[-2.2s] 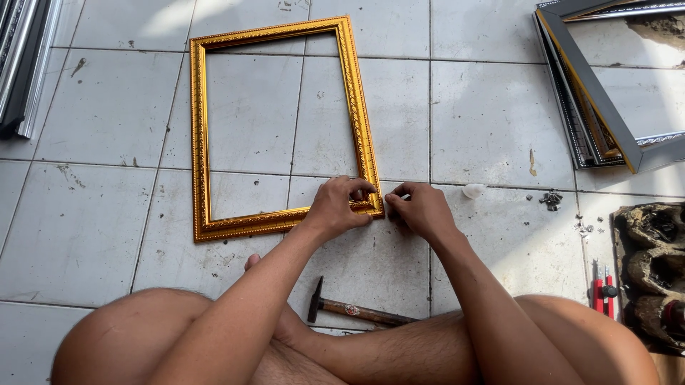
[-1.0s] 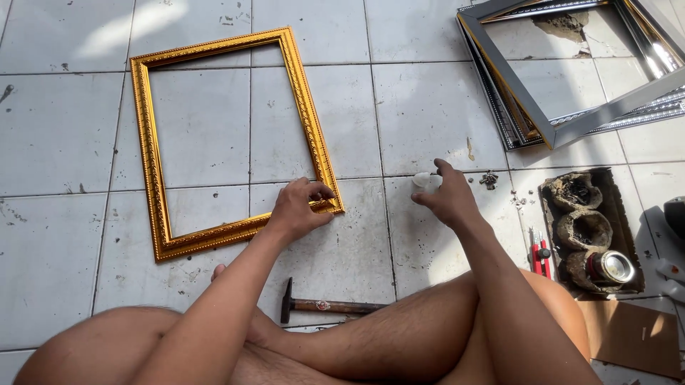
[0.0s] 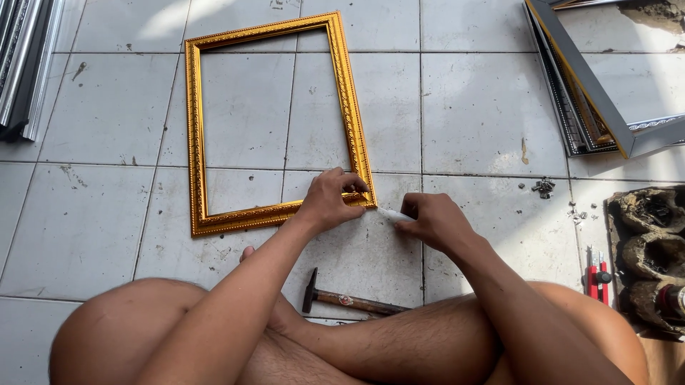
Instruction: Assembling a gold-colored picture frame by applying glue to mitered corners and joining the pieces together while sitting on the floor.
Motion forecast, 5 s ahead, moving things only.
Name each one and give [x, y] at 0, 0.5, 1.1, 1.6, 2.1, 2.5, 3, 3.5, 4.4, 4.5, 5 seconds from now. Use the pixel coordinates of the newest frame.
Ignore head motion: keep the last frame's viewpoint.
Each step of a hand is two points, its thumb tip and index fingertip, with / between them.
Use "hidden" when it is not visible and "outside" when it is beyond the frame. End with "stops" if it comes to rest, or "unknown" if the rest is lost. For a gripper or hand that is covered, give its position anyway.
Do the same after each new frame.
small white glue bottle: [398, 217] [398, 217] [398, 217] [397, 216] [470, 176] [474, 174] [460, 180] stops
right hand: [399, 226]/[407, 218] [397, 226]/[405, 219] [395, 225]/[404, 221] [397, 226]/[405, 221] [452, 183]/[467, 169] [461, 182]/[477, 172] [427, 207]/[441, 199] [392, 216]/[400, 196] [396, 208]/[400, 191] [395, 207]/[399, 191] [382, 217]/[393, 182]

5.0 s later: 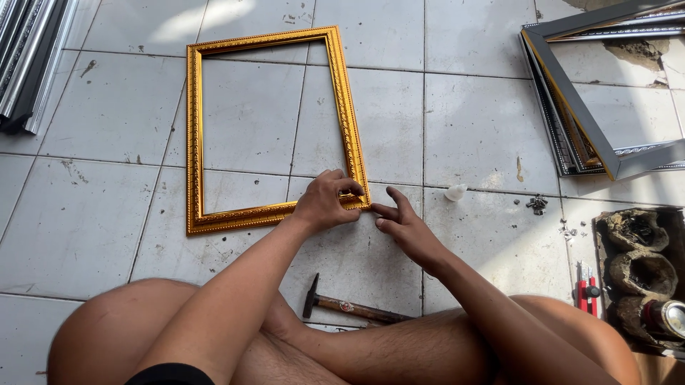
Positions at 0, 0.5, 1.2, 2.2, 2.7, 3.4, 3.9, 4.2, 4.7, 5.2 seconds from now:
gold picture frame: [275, 128] [281, 106] [279, 98] [280, 104] stops
small white glue bottle: [455, 194] [455, 194] [455, 194] [455, 194] [455, 194] [403, 187] [395, 191] stops
left hand: [360, 213]/[361, 195] [357, 194]/[361, 178] [356, 181]/[359, 167] [364, 190]/[372, 171] [365, 191]/[373, 174] [368, 183]/[374, 167] stops
right hand: [380, 223]/[390, 190] [372, 223]/[385, 191] [387, 207]/[397, 185] [381, 209]/[390, 176] [482, 202]/[506, 195] [400, 193]/[405, 176] [392, 197]/[397, 189] stops

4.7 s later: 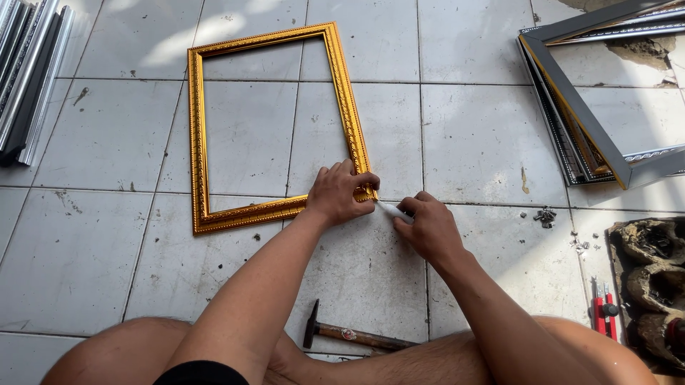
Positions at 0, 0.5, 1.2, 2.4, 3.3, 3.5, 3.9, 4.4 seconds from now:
gold picture frame: [278, 126] [278, 127] [278, 128] [260, 133] [258, 136] [257, 136] [260, 124] [266, 123]
small white glue bottle: [397, 212] [397, 212] [455, 185] [445, 185] stops
left hand: [370, 202]/[376, 185] [370, 202]/[376, 185] [369, 205]/[378, 186] [352, 213]/[360, 192] [357, 179]/[350, 196] [355, 179]/[350, 196] [354, 179]/[347, 194] [355, 214]/[357, 175]
right hand: [393, 217]/[400, 211] [394, 217]/[398, 209] [446, 189]/[459, 175] [394, 195]/[394, 194] [388, 204]/[375, 186] [382, 215]/[374, 187] [395, 193]/[390, 198] [392, 196]/[386, 203]

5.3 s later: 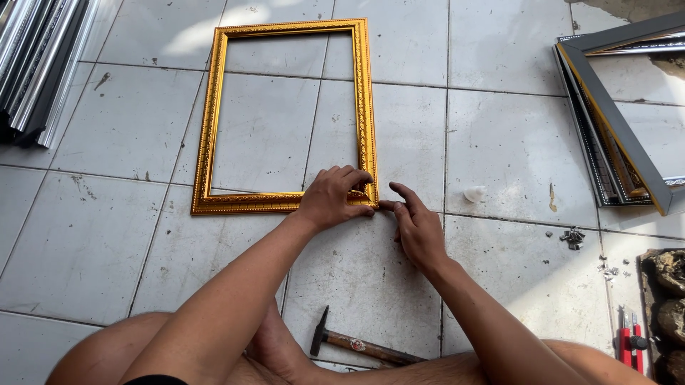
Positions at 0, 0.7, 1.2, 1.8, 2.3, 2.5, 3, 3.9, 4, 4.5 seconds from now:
left hand: [375, 212]/[370, 181] [374, 206]/[378, 181] [376, 206]/[381, 184] [377, 205]/[378, 189] stops
right hand: [402, 205]/[392, 186] [399, 211]/[394, 180] [400, 208]/[397, 180] [396, 216]/[397, 182] [402, 210]/[403, 183] [396, 217]/[396, 183] [396, 215]/[409, 193] [410, 207]/[409, 193] [417, 203]/[415, 198] [443, 203]/[428, 216]

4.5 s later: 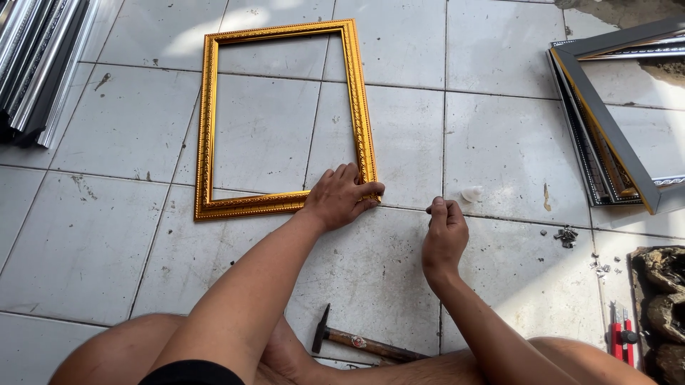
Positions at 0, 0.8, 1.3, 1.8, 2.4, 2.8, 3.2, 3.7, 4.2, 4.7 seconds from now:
gold picture frame: [285, 119] [308, 120] stops
small white glue bottle: [471, 195] [476, 197] [416, 219] [411, 220] [410, 221] [410, 220] [409, 220] [450, 199] [462, 198] [456, 171]
left hand: [377, 200]/[379, 189] [397, 214]/[400, 201] [396, 217]/[399, 203] [394, 216]/[399, 203] [393, 215]/[400, 203] [394, 215]/[400, 203] [395, 216]/[400, 203] [396, 216]/[402, 202] [397, 217]/[402, 201] [389, 214]/[401, 199]
right hand: [441, 201]/[427, 213] [471, 191]/[478, 189] [412, 226]/[415, 211] [407, 226]/[409, 213] [403, 224]/[408, 215] [401, 223]/[406, 216] [403, 223]/[407, 216] [437, 204]/[445, 191] [446, 192]/[473, 179] [405, 226]/[387, 202]

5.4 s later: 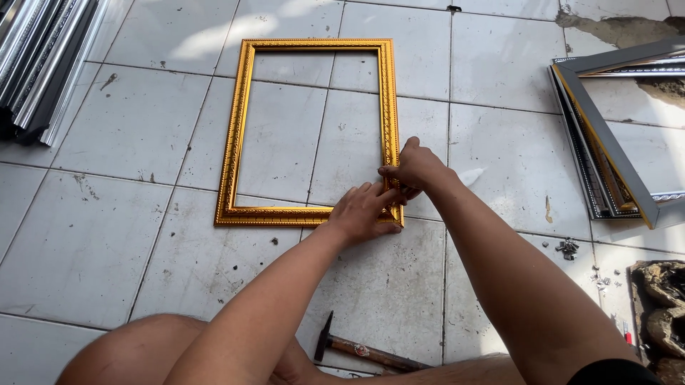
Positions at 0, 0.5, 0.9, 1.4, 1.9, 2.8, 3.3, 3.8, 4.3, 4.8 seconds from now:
gold picture frame: [314, 130] [315, 129] [317, 123] [317, 122] [317, 119] [324, 111] stops
left hand: [400, 230]/[398, 203] [403, 226]/[387, 193] [398, 226]/[384, 189] [391, 221]/[363, 199] [391, 219]/[363, 198] [384, 174]/[365, 184] [384, 169]/[368, 178] [386, 168]/[369, 179] [392, 184]/[368, 181] [384, 171]/[368, 181]
right hand: [376, 172]/[407, 160] [372, 178]/[408, 171] [377, 172]/[408, 174] [377, 167]/[406, 177] [381, 162]/[406, 177] [378, 155]/[415, 155] [429, 157]/[433, 155] [427, 158]/[426, 161] stops

